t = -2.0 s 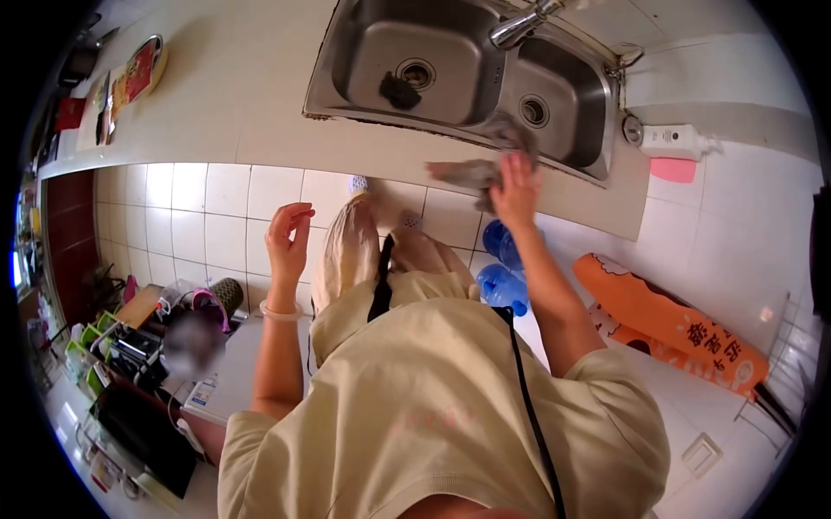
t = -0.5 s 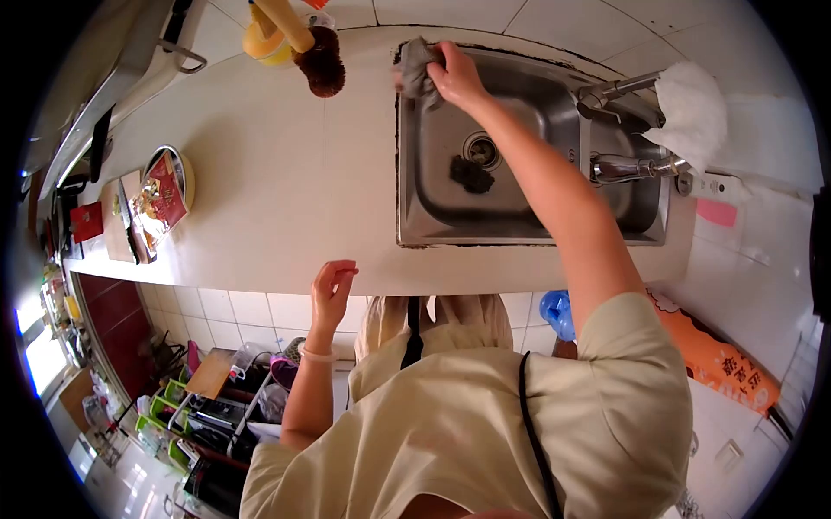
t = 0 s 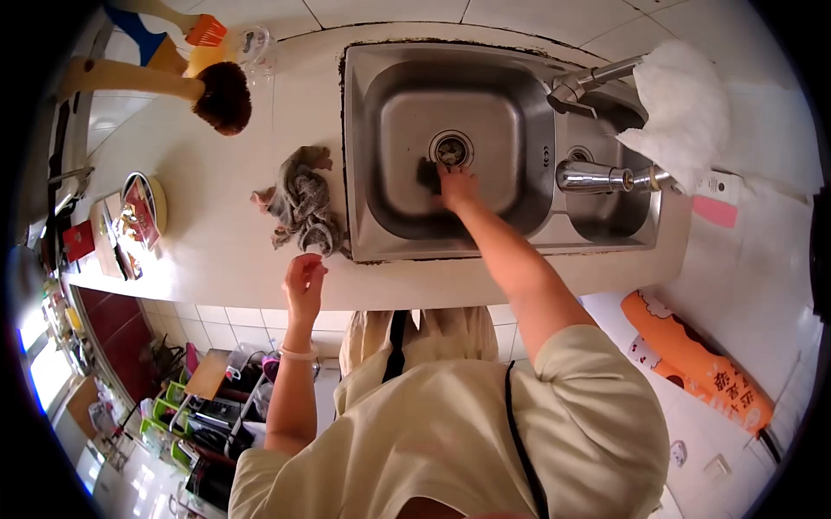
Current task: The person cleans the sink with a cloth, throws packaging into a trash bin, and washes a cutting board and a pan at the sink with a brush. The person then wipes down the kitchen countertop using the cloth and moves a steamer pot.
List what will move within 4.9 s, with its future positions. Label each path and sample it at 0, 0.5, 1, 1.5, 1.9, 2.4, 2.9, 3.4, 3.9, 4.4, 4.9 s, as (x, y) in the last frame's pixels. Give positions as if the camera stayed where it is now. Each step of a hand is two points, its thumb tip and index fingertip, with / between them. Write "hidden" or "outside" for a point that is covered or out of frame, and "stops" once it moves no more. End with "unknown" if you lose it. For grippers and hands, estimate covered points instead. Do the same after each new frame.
steel wool scrubber: (431, 175) (486, 190) (377, 88) (321, 60) stops
metal sink strainer: (451, 151) (451, 151) (451, 151) (451, 151) (450, 151) (454, 154) (464, 169) (292, 299) (255, 421) (280, 376) (276, 383)
left hand: (321, 268)/(318, 259) (354, 263)/(352, 256) (344, 277)/(342, 269) (331, 270)/(330, 261) (362, 270)/(361, 261) (346, 297)/(344, 288) (357, 376)/(351, 370) (347, 451)/(343, 448) (342, 454)/(340, 453) (348, 435)/(347, 433) (337, 440)/(336, 438)
right hand: (436, 191)/(441, 166) (464, 181)/(466, 175) (372, 102)/(382, 86) (480, 135)/(488, 137) (461, 165)/(459, 161) (459, 168)/(459, 162) (460, 176)/(472, 169) (297, 315)/(314, 306) (261, 421)/(252, 417) (284, 378)/(276, 378) (280, 383)/(271, 381)

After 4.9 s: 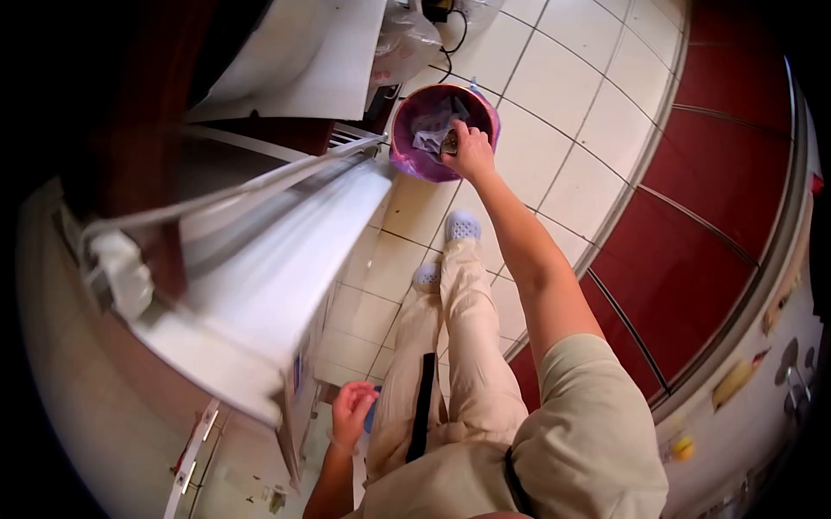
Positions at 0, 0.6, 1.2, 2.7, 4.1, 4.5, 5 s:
pink and grey cloth: (628, 454) (628, 454) (628, 454) (620, 494) outside stops
metal sink strainer: (451, 140) (624, 512) (565, 476) (570, 459) stops
left hand: (372, 398)/(368, 385) (474, 503)/(496, 492) (522, 517)/(534, 510) (629, 508)/(628, 505) outside stops
right hand: (451, 159)/(460, 128) (618, 504)/(626, 495) (565, 472)/(560, 472) (611, 510)/(617, 504) outside outside outside

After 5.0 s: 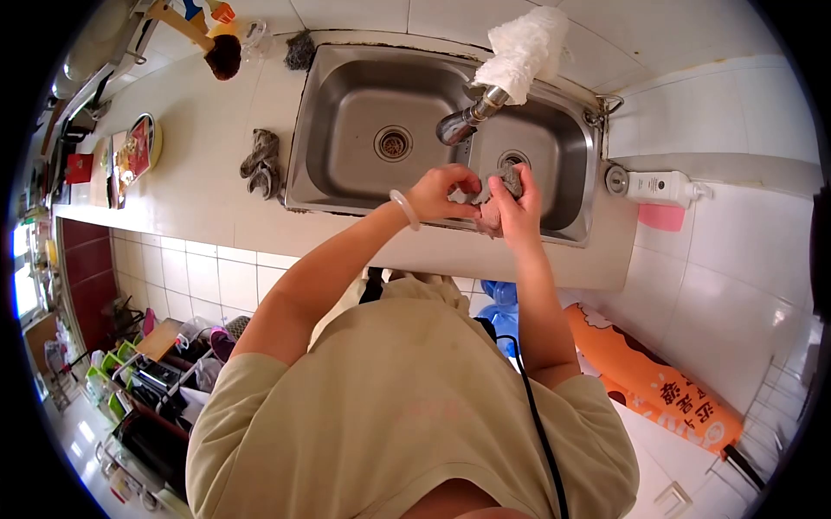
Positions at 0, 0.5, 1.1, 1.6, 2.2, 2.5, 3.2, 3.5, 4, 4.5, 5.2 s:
pink and grey cloth: (497, 195) (480, 198) (457, 165) (465, 147) (465, 147) (465, 147) (465, 147) (465, 147) (465, 147) (465, 147) hidden
grey-brown cloth: (262, 163) (262, 163) (262, 163) (259, 166) (363, 217) (379, 216) (436, 176) (491, 161) (458, 179) (433, 164) (433, 164)
left hand: (473, 209)/(471, 188) (436, 164)/(436, 160) (283, 155)/(271, 137) (259, 143)/(267, 141) (346, 215)/(358, 204) (366, 230)/(380, 218) (392, 170)/(410, 154) (425, 187)/(448, 181) (385, 245)/(392, 224) (184, 228)/(169, 217) (117, 207)/(106, 186)
right hand: (492, 179)/(503, 182) (541, 173)/(543, 175) (455, 164)/(461, 144) (318, 182)/(318, 143) (408, 204)/(393, 187) (494, 222)/(493, 212) (508, 185)/(512, 169) (553, 173)/(554, 157) (464, 172)/(471, 153) (317, 172)/(315, 166) (216, 184)/(214, 176)

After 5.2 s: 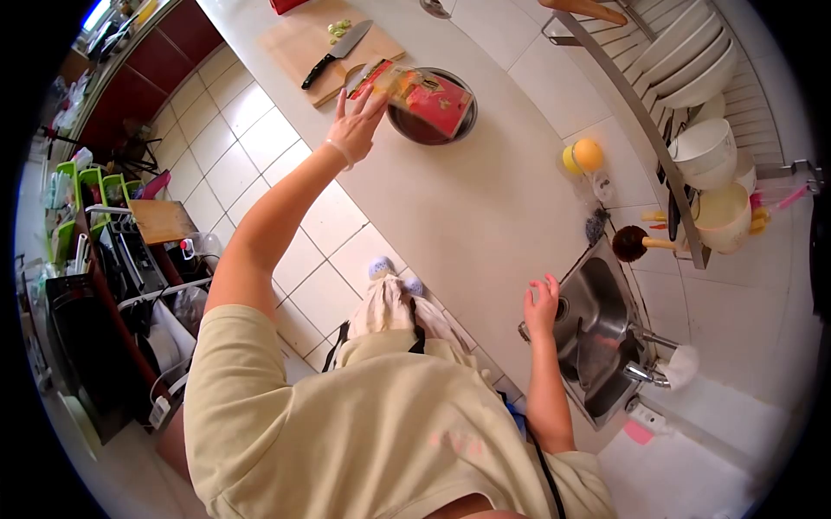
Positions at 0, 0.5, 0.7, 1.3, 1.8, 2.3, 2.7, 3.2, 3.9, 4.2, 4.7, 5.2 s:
red food packet: (418, 96) (341, 103) (250, 184) (196, 324) (192, 334) (200, 331) (204, 326) (202, 321) (208, 306) (220, 310) (241, 308) (246, 311)
left hand: (364, 135)/(385, 99) (277, 166)/(280, 104) (227, 266)/(211, 208) (195, 347)/(189, 327) (202, 347)/(197, 342) (210, 343)/(205, 342) (213, 339)/(208, 337) (210, 334)/(210, 333) (218, 321)/(214, 318) (245, 312)/(243, 307) (252, 306)/(253, 313) (253, 294)/(255, 297)
right hand: (530, 291)/(534, 284) (496, 244)/(498, 236) (466, 230)/(465, 223) (377, 231)/(372, 225) (271, 239)/(268, 233) (252, 243)/(250, 238) (253, 240)/(251, 235) (255, 236)/(253, 231) (283, 247)/(282, 241) (282, 248)/(281, 242) (319, 264)/(318, 260) (327, 261)/(328, 257)

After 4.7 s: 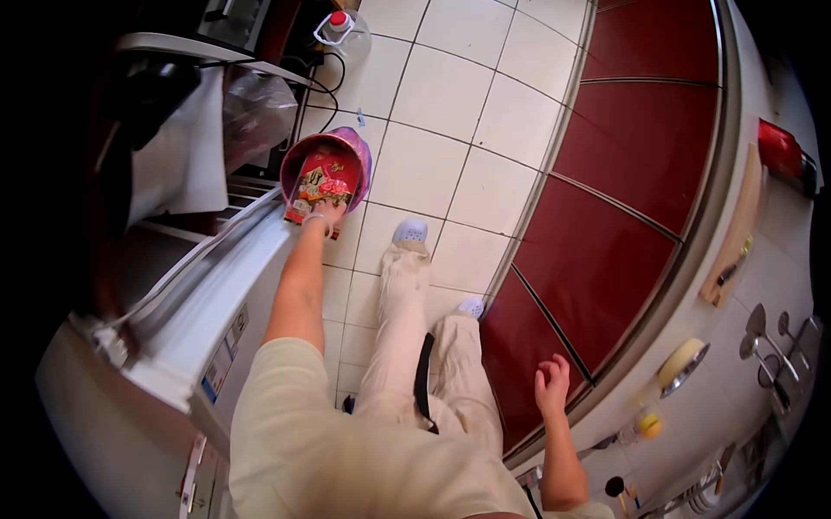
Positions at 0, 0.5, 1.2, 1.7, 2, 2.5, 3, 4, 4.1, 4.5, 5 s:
steel bowl with yellow outside: (682, 366) (682, 366) (682, 366) (682, 366) (682, 366) (682, 366) (679, 369) (715, 339) stops
left hand: (343, 205)/(329, 203) (347, 173)/(341, 173) (295, 186)/(293, 183) (319, 186)/(299, 178) (311, 189)/(287, 172) (507, 290)/(532, 257) (672, 410)/(682, 409) (751, 266)/(768, 252) (749, 264)/(766, 252) (751, 249)/(764, 241) (753, 247)/(759, 249)
right hand: (542, 373)/(545, 367) (523, 336)/(525, 331) (332, 193)/(326, 182) (373, 233)/(370, 226) (359, 232)/(350, 220) (566, 383)/(581, 368) (664, 394)/(661, 386) (695, 359)/(692, 356) (703, 347)/(700, 343) (736, 278)/(732, 286) (722, 288)/(719, 288)

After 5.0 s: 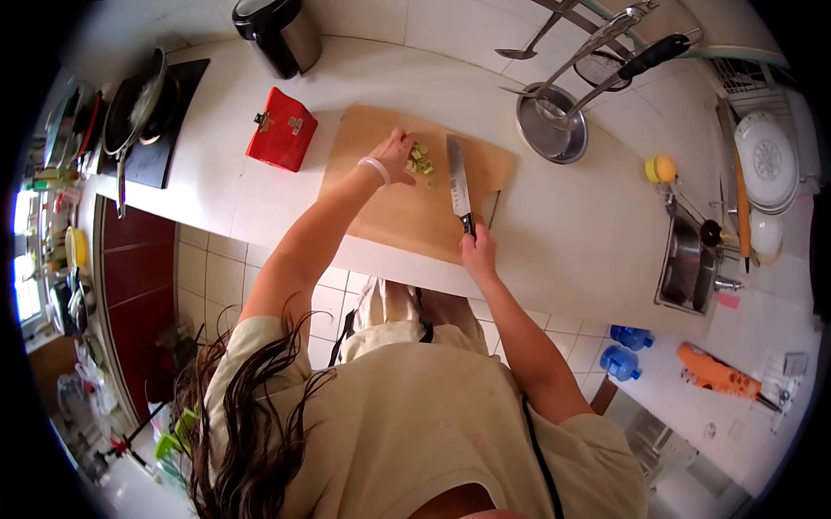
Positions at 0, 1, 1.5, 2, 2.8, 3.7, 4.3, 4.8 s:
black-handled kitchen knife: (461, 195) (419, 187) (443, 179) (454, 197) stops
chopped green onion: (419, 161) (412, 160) (383, 169) (418, 188) (465, 223) (602, 217) (605, 179) (597, 141)
small blue and white bowl: hidden hidden hidden hidden (784, 179) (691, 281) (607, 175) (596, 138)
left hand: (412, 182)/(414, 138) (415, 169)/(414, 147) (377, 151)/(382, 153) (419, 166)/(423, 167) (464, 207)/(471, 201) (596, 196)/(604, 193) (621, 200)/(629, 176) (469, 221)/(448, 220)
right hand: (467, 232)/(467, 233) (418, 225)/(429, 228) (444, 222)/(458, 220) (615, 243)/(621, 240) (780, 176)/(779, 168) (696, 291)/(697, 284) (614, 186)/(607, 186) (593, 171)/(589, 172)

